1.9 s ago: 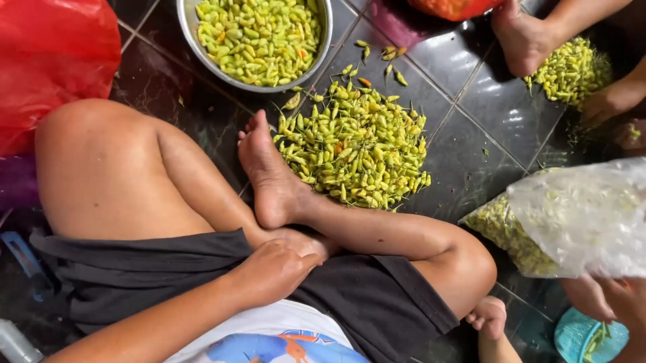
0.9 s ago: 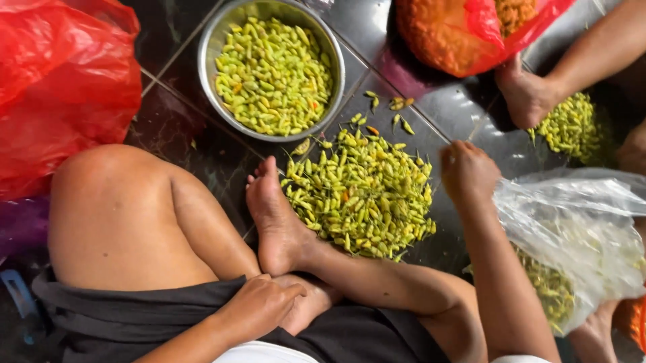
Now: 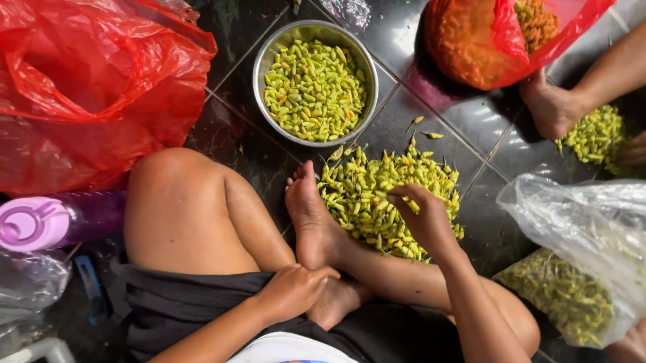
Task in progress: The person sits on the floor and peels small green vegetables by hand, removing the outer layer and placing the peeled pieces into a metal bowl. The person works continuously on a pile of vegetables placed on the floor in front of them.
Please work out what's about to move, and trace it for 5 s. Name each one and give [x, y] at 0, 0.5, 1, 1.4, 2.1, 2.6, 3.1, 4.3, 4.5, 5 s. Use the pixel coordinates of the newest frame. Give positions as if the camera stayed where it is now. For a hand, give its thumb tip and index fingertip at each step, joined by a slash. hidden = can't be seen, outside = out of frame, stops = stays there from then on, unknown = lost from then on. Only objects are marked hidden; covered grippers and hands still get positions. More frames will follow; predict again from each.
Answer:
small green chili: [396, 194] [361, 263] [336, 250] [319, 233] [312, 226] hidden hidden hidden hidden hidden
small green chili: hidden hidden hidden hidden hidden hidden [343, 194] [318, 242] [316, 240] [312, 232]
left hand: [325, 282]/[338, 274] [362, 280]/[359, 271] [347, 254]/[341, 257] [330, 234]/[330, 241] [321, 234]/[321, 198] [295, 222]/[279, 178] [315, 230]/[308, 192] [320, 251]/[320, 237] [319, 250]/[319, 235] [319, 241]/[315, 226]
right hand: [390, 199]/[388, 195] [374, 274]/[374, 272] [353, 260]/[354, 256] [334, 241]/[332, 239] [333, 200]/[305, 204] [326, 166]/[324, 158] [340, 198]/[343, 199] [348, 224]/[344, 224] [330, 186]/[331, 176] [334, 192]/[342, 185]

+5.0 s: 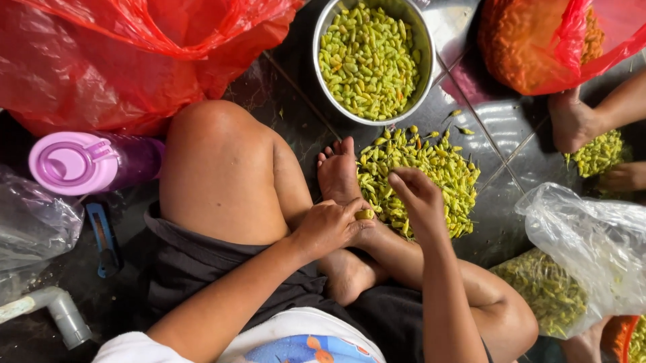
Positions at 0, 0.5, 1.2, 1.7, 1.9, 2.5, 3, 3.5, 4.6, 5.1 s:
small green chili: [394, 173] [360, 233] [366, 231] [364, 227] hidden hidden hidden hidden hidden hidden
small green chili: hidden hidden hidden [412, 206] [370, 234] [353, 236] [355, 243] [355, 241] hidden hidden
left hand: [371, 224]/[367, 208] [354, 243]/[362, 223] [366, 239]/[363, 224] [361, 235]/[358, 224] [359, 236]/[359, 226] [352, 242]/[348, 231] [349, 252]/[344, 245] [350, 250]/[345, 239] [346, 258]/[344, 242] [349, 270]/[350, 220]
right hand: [390, 176]/[394, 170] [363, 233]/[371, 229] [390, 188]/[398, 168] [394, 197]/[393, 196] [387, 243]/[386, 237] [354, 249]/[357, 247] [411, 194]/[413, 179] [401, 188]/[406, 179] [349, 250]/[354, 240] [405, 199]/[407, 182]

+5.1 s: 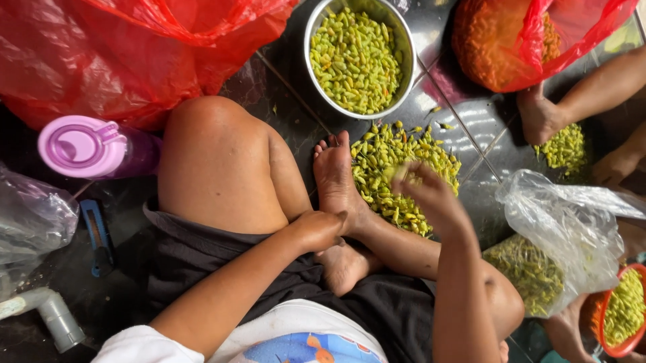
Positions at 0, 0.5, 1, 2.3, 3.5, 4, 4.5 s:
small green chili: [398, 173] [357, 202] [341, 223] hidden hidden hidden hidden
left hand: [345, 256]/[343, 211] [341, 237]/[340, 214] [332, 258]/[339, 213] [354, 235]/[347, 235] [372, 239]/[373, 194] [358, 213]/[360, 165] [357, 211]/[356, 173]
right hand: [395, 182]/[395, 167] [358, 195]/[358, 191] [340, 227]/[344, 218] [321, 60]/[328, 62] [381, 193]/[347, 190] [397, 128]/[388, 128] [377, 152]/[377, 144]

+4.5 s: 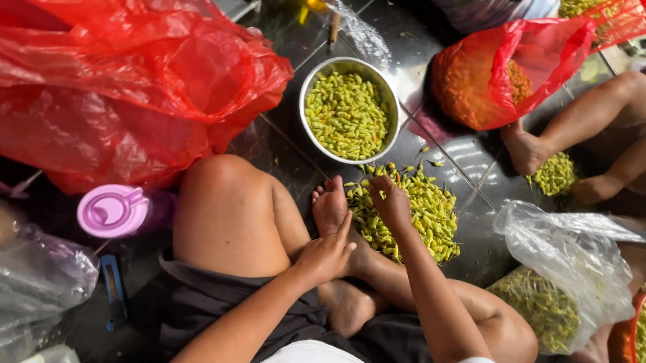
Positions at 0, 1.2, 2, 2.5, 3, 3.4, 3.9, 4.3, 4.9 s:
left hand: [353, 247]/[351, 211] [360, 233]/[357, 230] [360, 240]/[358, 232] [363, 240]/[362, 235] [363, 246]/[360, 242] [361, 236]/[359, 244] [355, 254]/[364, 233] [344, 232]/[342, 191] [347, 235]/[341, 197]
right hand: [370, 190]/[369, 183] [365, 232]/[369, 225] [373, 190]/[372, 188] [366, 236]/[373, 233] [366, 240]/[369, 241] [381, 226]/[382, 209] [370, 224]/[353, 222] [380, 173]/[381, 166] [360, 184]/[362, 177]

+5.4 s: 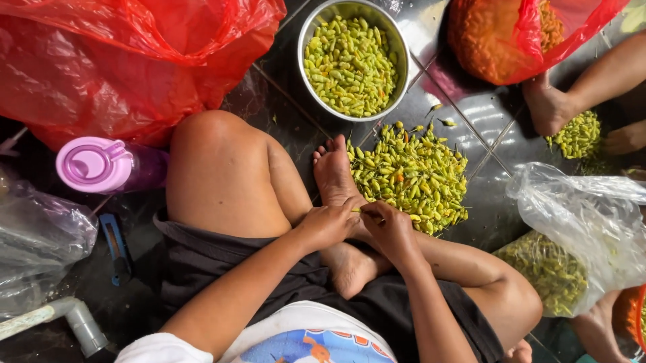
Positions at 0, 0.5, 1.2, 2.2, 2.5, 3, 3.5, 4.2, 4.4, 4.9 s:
small green chili: hidden hidden hidden [356, 209] [353, 215] [358, 224] [354, 222] [375, 176] [381, 162] hidden
left hand: [357, 221]/[358, 197] [358, 226]/[358, 215] [352, 236]/[357, 207] [354, 220]/[349, 211] [351, 230]/[347, 213] [349, 236]/[353, 224] [347, 233]/[346, 226] [364, 235]/[368, 203] [358, 217]/[367, 183] [348, 213]/[360, 204]
right hand: [362, 218]/[362, 209] [367, 224]/[360, 219] [365, 211]/[363, 201] [357, 210]/[366, 209] [356, 214]/[362, 209] [363, 225]/[373, 211] [434, 268]/[424, 265] [372, 198]/[351, 195] [411, 151]/[384, 149] [366, 169]/[365, 167]

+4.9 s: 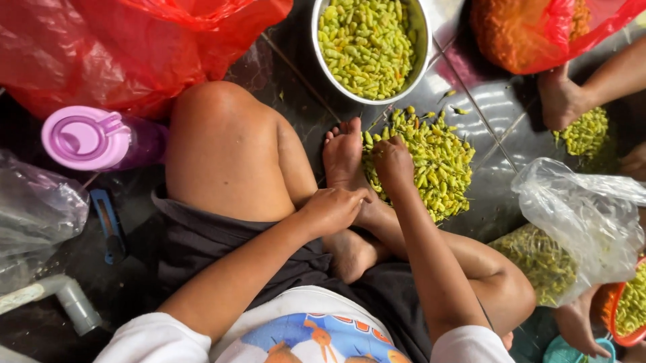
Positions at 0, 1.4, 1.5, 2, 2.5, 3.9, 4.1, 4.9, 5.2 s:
left hand: [358, 202]/[370, 193] [369, 217]/[363, 215] [369, 220]/[364, 220] [371, 217]/[364, 215] [358, 221]/[359, 210] [371, 209]/[385, 181] [363, 195]/[374, 155] [357, 201]/[361, 157] [358, 201]/[362, 160]
right hand: [375, 155]/[374, 153] [378, 217]/[378, 211] [376, 220]/[375, 215] [398, 203]/[403, 192] [368, 218]/[371, 212] [398, 180]/[378, 165] [445, 112]/[438, 98] [383, 144]/[389, 144] [391, 146]/[394, 141]

